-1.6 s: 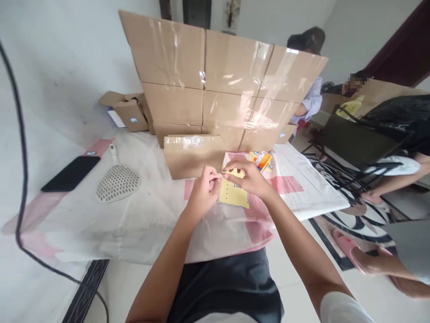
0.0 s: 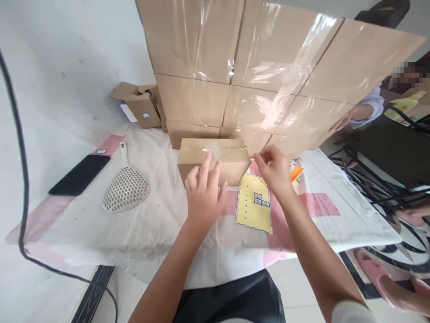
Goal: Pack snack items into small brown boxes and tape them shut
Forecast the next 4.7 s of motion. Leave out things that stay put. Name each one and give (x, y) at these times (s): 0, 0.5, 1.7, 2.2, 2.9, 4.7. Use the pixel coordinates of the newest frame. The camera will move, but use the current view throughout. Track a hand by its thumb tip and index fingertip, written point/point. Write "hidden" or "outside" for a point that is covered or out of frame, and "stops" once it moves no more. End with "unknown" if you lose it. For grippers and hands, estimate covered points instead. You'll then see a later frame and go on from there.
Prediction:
small brown cardboard box: (213, 161) (212, 161) (212, 161) (212, 161) (212, 161) (224, 177)
yellow sticker sheet: (254, 204) (246, 224) (242, 245) (243, 233) (258, 211) (275, 210)
small blue and white sticker: hidden (252, 222) (243, 239) (244, 241) (230, 207) (225, 205)
left hand: (229, 187)/(226, 167) (245, 250)/(254, 243) (239, 237)/(246, 229) (247, 237)/(245, 241) (231, 206)/(234, 200) unknown
right hand: (255, 157)/(259, 159) (273, 228)/(272, 222) (251, 234)/(247, 246) (254, 236)/(253, 246) (263, 204)/(262, 195) (215, 225)/(233, 167)

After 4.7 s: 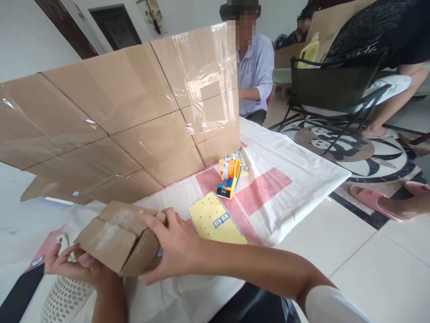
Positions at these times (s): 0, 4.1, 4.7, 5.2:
purple tissue pack: hidden (43, 219) (100, 228) hidden
right hand: (141, 292)/(141, 214) (216, 258)/(209, 240) (216, 256)/(212, 243) (195, 236)/(195, 219)

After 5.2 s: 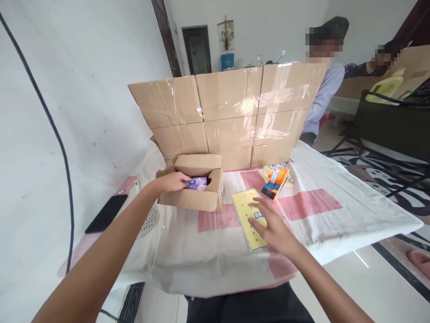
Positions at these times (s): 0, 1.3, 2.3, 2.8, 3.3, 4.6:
small brown cardboard box: (193, 184) (204, 177) (206, 186) (207, 181) (203, 182) (203, 182)
right hand: (248, 213)/(246, 201) (215, 149)/(220, 157) (219, 171)/(216, 168) (284, 176)/(285, 181) (278, 182)/(277, 187) (284, 178)/(285, 184)

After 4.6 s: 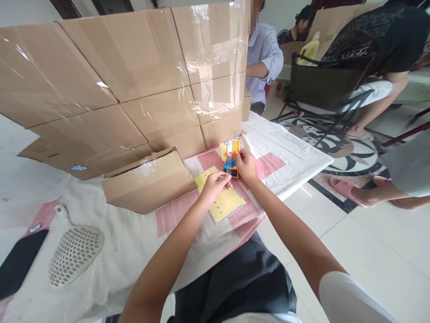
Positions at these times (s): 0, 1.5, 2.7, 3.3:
small brown cardboard box: (148, 182) (148, 182) (148, 182) (157, 180)
strip of clear tape: hidden hidden (170, 188) (143, 164)
left hand: (234, 176)/(231, 179) (240, 175)/(233, 175) (178, 192)/(161, 201) (159, 184)/(156, 171)
right hand: (237, 152)/(238, 158) (249, 144)/(248, 153) (170, 175)/(177, 183) (143, 161)/(146, 164)

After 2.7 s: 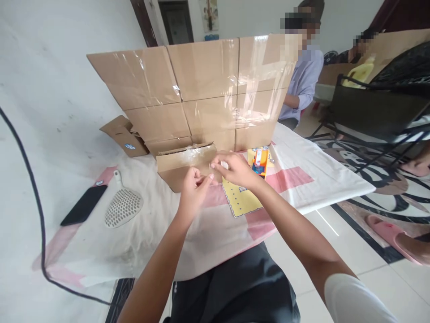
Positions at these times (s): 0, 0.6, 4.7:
small brown cardboard box: (129, 137) (129, 137) (166, 205)
strip of clear tape: (209, 171) (188, 150) hidden
left hand: (213, 176)/(198, 180) (196, 168)/(196, 158) (68, 230)/(82, 224)
right hand: (213, 160)/(216, 168) (188, 148)/(189, 151) (228, 210)/(226, 180)

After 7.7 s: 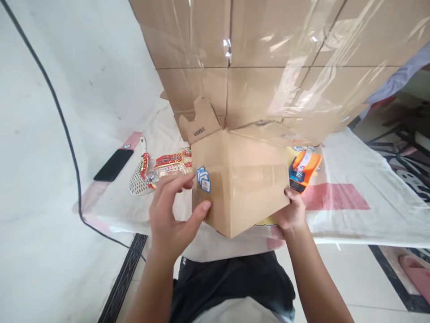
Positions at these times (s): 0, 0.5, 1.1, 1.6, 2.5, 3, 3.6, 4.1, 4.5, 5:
small brown cardboard box: (239, 175) (243, 189) (247, 191) (222, 167) (209, 173) (209, 173) (224, 162) (221, 164) (227, 164) (215, 164)
red and clear snack bag: (168, 167) (168, 167) (168, 167) (168, 167) (168, 167) (168, 167) (161, 164) (199, 160) (238, 156) (233, 158)
small blue and white sticker: (204, 179) (199, 199) (194, 212) (180, 209) (260, 175) (263, 175) (274, 172) (274, 172) hidden hidden
left hand: (204, 199)/(194, 174) (199, 200)/(196, 190) (191, 208)/(189, 209) (172, 210)/(171, 209) (245, 238)/(252, 240) unknown
right hand: (285, 187)/(269, 177) (282, 193)/(276, 189) (284, 198)/(286, 201) (236, 211)/(240, 197) (259, 173)/(263, 167) (271, 174)/(263, 173) (244, 200)/(252, 170) (246, 200)/(253, 172) (248, 200)/(258, 173) (269, 174)/(264, 152)

